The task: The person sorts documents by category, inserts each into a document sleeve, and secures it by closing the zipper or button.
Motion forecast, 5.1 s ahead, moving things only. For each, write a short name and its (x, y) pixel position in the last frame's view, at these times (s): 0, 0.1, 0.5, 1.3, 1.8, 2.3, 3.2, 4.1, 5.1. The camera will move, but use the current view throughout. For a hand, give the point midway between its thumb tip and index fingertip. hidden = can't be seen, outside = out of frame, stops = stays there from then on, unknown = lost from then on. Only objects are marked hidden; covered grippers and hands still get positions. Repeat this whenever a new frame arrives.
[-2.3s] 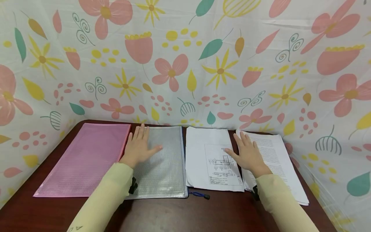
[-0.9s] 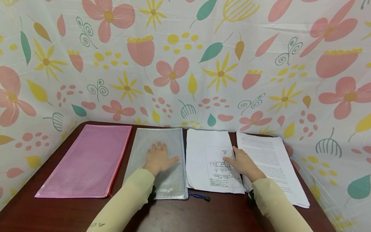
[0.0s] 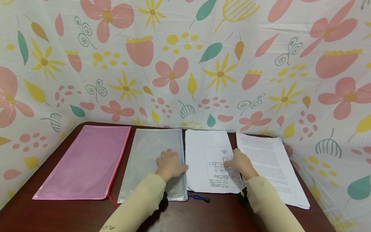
papers with printed diagram: (211, 160) (211, 160) (212, 160) (214, 159) (215, 156) (214, 156) (207, 152) (205, 153) (203, 154)
left hand: (188, 160) (188, 160) (188, 162) (189, 167) (186, 165) (185, 165) (185, 168) (187, 177) (185, 163)

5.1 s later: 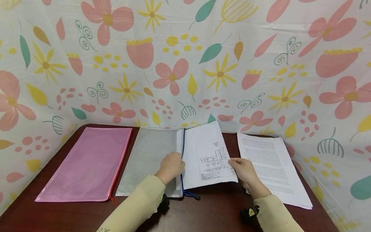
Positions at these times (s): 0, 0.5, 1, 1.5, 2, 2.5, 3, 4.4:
clear mesh document sleeve with blue zipper: (154, 161) (156, 161) (158, 161) (159, 161) (159, 161) (161, 161) (162, 161) (169, 160)
papers with printed diagram: (204, 155) (198, 156) (194, 158) (194, 158) (195, 155) (190, 156) (189, 157) (176, 159)
left hand: (186, 164) (187, 164) (189, 162) (190, 162) (189, 161) (192, 161) (192, 161) (197, 159)
right hand: (234, 160) (227, 162) (221, 162) (221, 157) (222, 153) (218, 155) (217, 154) (205, 154)

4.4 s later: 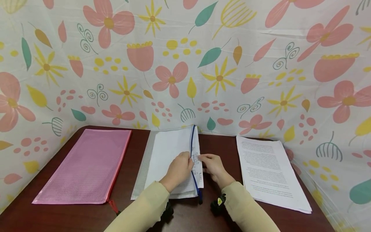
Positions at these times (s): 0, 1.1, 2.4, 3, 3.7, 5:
papers with printed diagram: (175, 161) (170, 161) (167, 164) stops
left hand: (196, 161) (197, 160) (198, 181) (198, 181) (198, 180) (196, 178)
right hand: (204, 157) (199, 170) (203, 198) (203, 196) (204, 198) (204, 187)

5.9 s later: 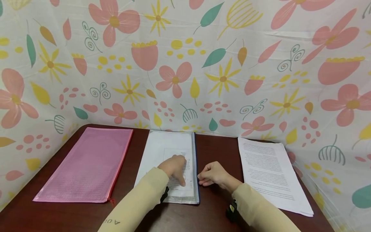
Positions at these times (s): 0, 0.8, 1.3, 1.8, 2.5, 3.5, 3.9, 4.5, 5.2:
right hand: (204, 177) (204, 171) (204, 166) (205, 162) (206, 157) (207, 150) (207, 148) (207, 144) (207, 139)

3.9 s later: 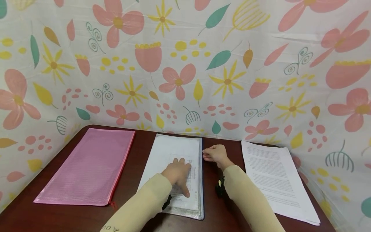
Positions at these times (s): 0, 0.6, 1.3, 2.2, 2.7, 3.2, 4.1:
clear mesh document sleeve with blue zipper: (174, 173) (174, 174) (174, 174) (174, 174) (174, 174) (175, 173) (194, 173)
papers with printed diagram: (174, 172) (174, 172) (174, 173) (174, 172) (174, 173) (175, 172) (193, 171)
left hand: (196, 182) (195, 183) (195, 182) (195, 182) (196, 182) (198, 182) (215, 182)
right hand: (210, 151) (209, 146) (210, 142) (212, 139) (212, 150) (222, 160) (258, 172)

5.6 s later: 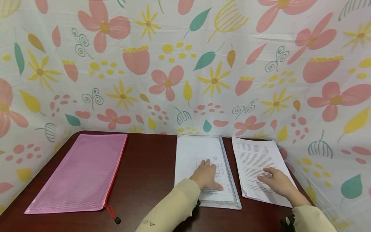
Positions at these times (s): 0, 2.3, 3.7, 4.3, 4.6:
pink mesh document sleeve with red zipper: (83, 171) (87, 170) (128, 166) (143, 166) (149, 166)
stack of printed text pages: (262, 170) (264, 169) (257, 163) (244, 165) (235, 167)
left hand: (225, 178) (123, 168) (157, 164) (172, 167) (178, 167)
right hand: (267, 174) (293, 177) (286, 179) (272, 177) (267, 176)

